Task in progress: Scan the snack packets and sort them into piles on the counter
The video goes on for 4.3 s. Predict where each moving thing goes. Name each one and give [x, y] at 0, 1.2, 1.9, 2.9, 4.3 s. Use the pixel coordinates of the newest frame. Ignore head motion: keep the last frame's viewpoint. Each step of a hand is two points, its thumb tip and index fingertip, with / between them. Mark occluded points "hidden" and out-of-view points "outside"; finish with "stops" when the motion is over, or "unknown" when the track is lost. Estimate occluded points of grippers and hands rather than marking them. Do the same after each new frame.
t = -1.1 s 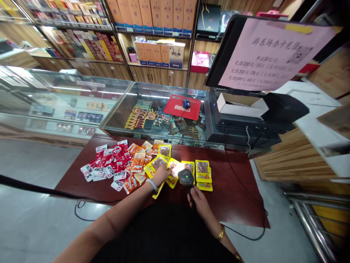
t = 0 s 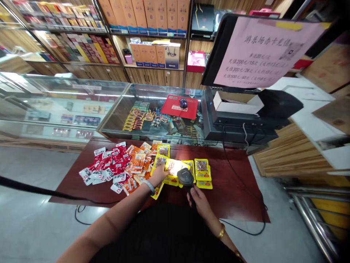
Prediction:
black barcode scanner: [186, 178] [195, 179] [186, 176] [186, 180] [196, 180]
yellow snack packet: [176, 170] [211, 163] stops
yellow snack packet: [160, 163] [160, 163] [170, 167] [201, 166] [201, 166]
yellow snack packet: hidden hidden [160, 164] [163, 169] [208, 173]
yellow snack packet: [157, 191] [157, 191] [157, 191] [157, 191] [173, 195]
left hand: [170, 172]/[166, 172] [187, 173]/[186, 167] [168, 171]/[166, 170] [165, 174]/[156, 168] [175, 193]/[177, 186]
right hand: [191, 189]/[188, 190] [200, 188]/[196, 191] [191, 186]/[189, 188] [192, 190]/[188, 191] [202, 190]/[197, 192]

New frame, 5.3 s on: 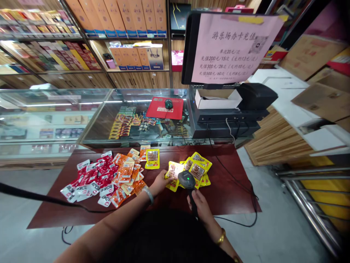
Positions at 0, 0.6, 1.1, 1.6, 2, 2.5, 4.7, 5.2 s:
black barcode scanner: [187, 181] [185, 183] [186, 185] [200, 179] [205, 182] [195, 181] [171, 170] [173, 174]
yellow snack packet: [153, 158] [153, 158] [161, 160] [188, 170] [196, 171] stops
left hand: [174, 178]/[169, 176] [156, 162]/[147, 159] [163, 163]/[161, 165] [184, 177]/[184, 174] [193, 178]/[192, 175] [166, 168]/[163, 164] [165, 187]/[162, 170] unknown
right hand: [192, 191]/[189, 192] [189, 193]/[188, 195] [190, 195]/[188, 196] [205, 191]/[200, 196] [211, 193]/[206, 201] [200, 192]/[197, 199] [174, 178]/[174, 185] [177, 182]/[178, 189]

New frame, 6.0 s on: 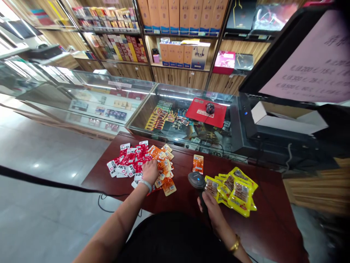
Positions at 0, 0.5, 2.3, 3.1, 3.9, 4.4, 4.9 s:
black barcode scanner: [197, 181] [198, 182] [206, 186] [198, 189] [201, 190] [197, 190] [195, 193]
orange snack packet: [159, 167] [183, 173] [199, 172] [204, 175] stops
orange snack packet: hidden hidden hidden [184, 178] [195, 176] stops
left hand: [161, 170]/[157, 164] [179, 177]/[176, 173] [193, 175]/[188, 170] [181, 184]/[177, 176] [172, 184]/[176, 174] [168, 179]/[164, 172] unknown
right hand: [203, 192]/[201, 200] [204, 195]/[200, 195] [210, 198]/[207, 204] [204, 200]/[200, 199] [206, 202]/[204, 206] [202, 202]/[199, 204] [202, 206]/[196, 204]

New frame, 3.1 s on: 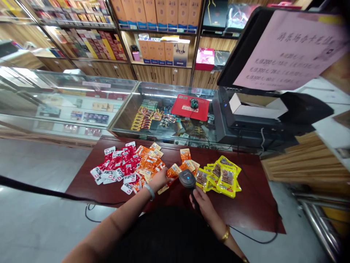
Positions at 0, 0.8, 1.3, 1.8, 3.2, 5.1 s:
orange snack packet: [173, 172] [183, 169] [183, 169] [183, 169] hidden hidden
orange snack packet: hidden [156, 165] [151, 165] hidden [178, 175] [176, 184]
left hand: [172, 179]/[168, 173] [163, 182]/[167, 171] [159, 177]/[155, 171] unknown
right hand: [194, 190]/[190, 190] [195, 192]/[194, 196] [192, 192]/[190, 195] [192, 196]/[188, 195] [193, 195]/[190, 197] [193, 197]/[190, 200]

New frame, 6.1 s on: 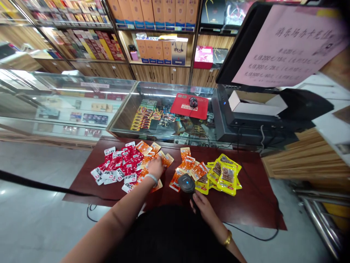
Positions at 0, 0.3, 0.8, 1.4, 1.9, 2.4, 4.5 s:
black barcode scanner: [186, 184] [188, 175] [190, 176] [186, 179] [187, 179] [184, 180] [187, 180]
orange snack packet: [166, 160] [177, 166] [183, 169] hidden hidden hidden hidden
orange snack packet: hidden hidden hidden [154, 165] [154, 161] [177, 165] hidden
left hand: [165, 165]/[161, 161] [173, 171]/[170, 168] [182, 172]/[181, 168] [155, 164]/[155, 160] [158, 163]/[157, 161] [174, 160]/[174, 164] unknown
right hand: [193, 194]/[190, 195] [194, 185]/[191, 187] [195, 186]/[192, 187] [192, 188]/[189, 189] [193, 189]/[190, 190] [191, 189]/[186, 187] [193, 190]/[189, 191]

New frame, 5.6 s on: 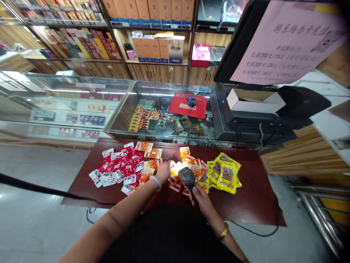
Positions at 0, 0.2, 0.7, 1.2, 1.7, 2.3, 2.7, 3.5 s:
orange snack packet: [154, 153] [154, 153] [156, 154] [159, 156] [178, 163] [179, 165] hidden hidden
orange snack packet: [144, 146] [144, 146] [144, 146] [144, 146] [144, 146] [144, 146] [149, 152] [167, 161]
left hand: [174, 167]/[174, 166] [175, 167]/[176, 166] [157, 155]/[157, 150] [158, 160]/[156, 154] [176, 165]/[177, 162] [163, 148]/[157, 142] [162, 159]/[155, 151] [164, 161]/[163, 159]
right hand: [193, 188]/[191, 193] [194, 188]/[191, 192] [192, 189]/[189, 192] [191, 188]/[188, 191] [192, 181]/[189, 185] [191, 185]/[189, 189] [189, 185]/[186, 187] [189, 185]/[186, 187]

